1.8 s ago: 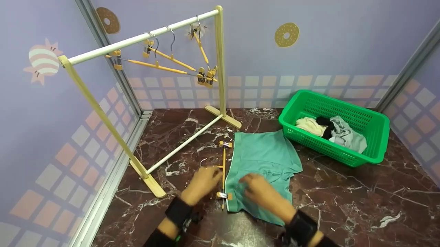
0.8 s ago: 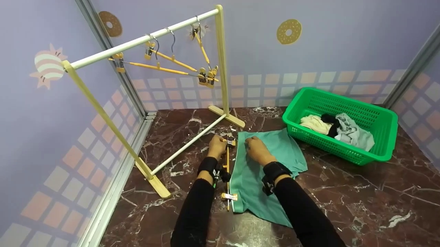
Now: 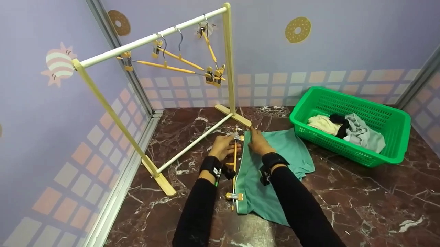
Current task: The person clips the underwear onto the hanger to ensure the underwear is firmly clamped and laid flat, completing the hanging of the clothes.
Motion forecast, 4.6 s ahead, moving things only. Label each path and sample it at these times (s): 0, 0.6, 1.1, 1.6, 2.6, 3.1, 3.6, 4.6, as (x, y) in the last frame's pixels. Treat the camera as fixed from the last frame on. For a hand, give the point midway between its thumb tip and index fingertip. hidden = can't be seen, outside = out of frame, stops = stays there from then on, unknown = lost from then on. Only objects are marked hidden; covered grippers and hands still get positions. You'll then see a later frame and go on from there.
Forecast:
teal boxer briefs: (260, 177) (260, 176) (263, 174) (264, 175) (268, 177) (267, 178) (265, 178) (273, 167)
left hand: (232, 133) (235, 135) (232, 134) (231, 134) (233, 132) (237, 132) (240, 132) (206, 137)
right hand: (248, 132) (248, 135) (249, 134) (251, 136) (247, 130) (248, 127) (248, 125) (240, 158)

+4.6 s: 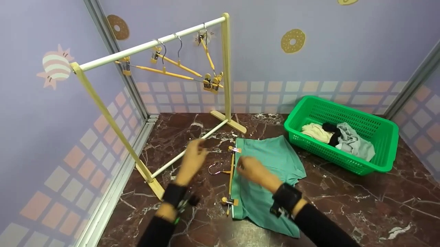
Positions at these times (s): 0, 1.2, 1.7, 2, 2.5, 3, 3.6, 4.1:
teal boxer briefs: (268, 170) (268, 170) (268, 170) (267, 176) (269, 171) (247, 182) (203, 169) hidden
orange clip hanger: (232, 174) (232, 173) (231, 174) (234, 171) (239, 165) (230, 155) (198, 132) hidden
left hand: (202, 142) (127, 140) stops
right hand: (235, 164) (228, 187) (229, 189) (231, 188) (239, 175) (230, 163) (202, 138) unknown

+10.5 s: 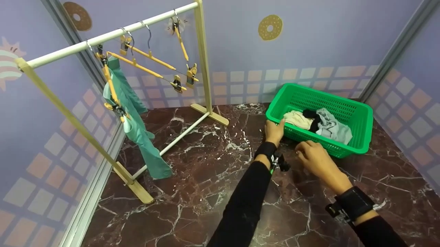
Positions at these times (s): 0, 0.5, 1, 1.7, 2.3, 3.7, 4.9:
light grey underwear: (333, 128) (333, 128) (327, 123) (326, 123) (333, 121) (302, 165) (290, 181)
right hand: (294, 149) (305, 131) (328, 129) (326, 134) (332, 104) (310, 141) (294, 159)

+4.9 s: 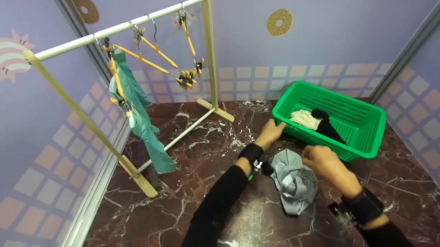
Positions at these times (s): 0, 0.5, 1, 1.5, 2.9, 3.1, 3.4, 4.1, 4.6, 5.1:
light grey underwear: (294, 180) (293, 181) (293, 183) (288, 169) (259, 158) (259, 156) (263, 156) (259, 157) (255, 158) (251, 162)
left hand: (275, 118) (267, 162) (274, 181) (268, 173) (240, 142) (236, 146) (241, 151) (240, 122) (240, 115) (226, 131)
right hand: (300, 158) (285, 150) (283, 152) (282, 137) (265, 156) (257, 168) (255, 177) (259, 183) (255, 183) (271, 162)

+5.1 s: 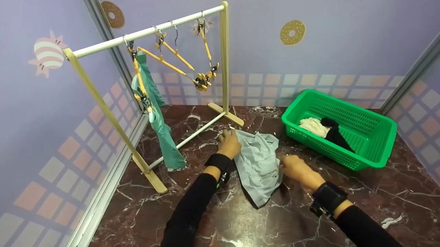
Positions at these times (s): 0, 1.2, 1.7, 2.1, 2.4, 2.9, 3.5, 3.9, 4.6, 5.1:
light grey underwear: (258, 165) (267, 168) (267, 169) (266, 169) (265, 169) (265, 167) (264, 168) (263, 168) (263, 170) (264, 172)
left hand: (235, 134) (255, 167) (251, 176) (249, 169) (250, 160) (253, 164) (250, 174) (247, 189) (244, 194) (258, 184)
right hand: (278, 166) (285, 157) (276, 145) (286, 153) (291, 167) (295, 173) (296, 187) (292, 187) (296, 195) (272, 149)

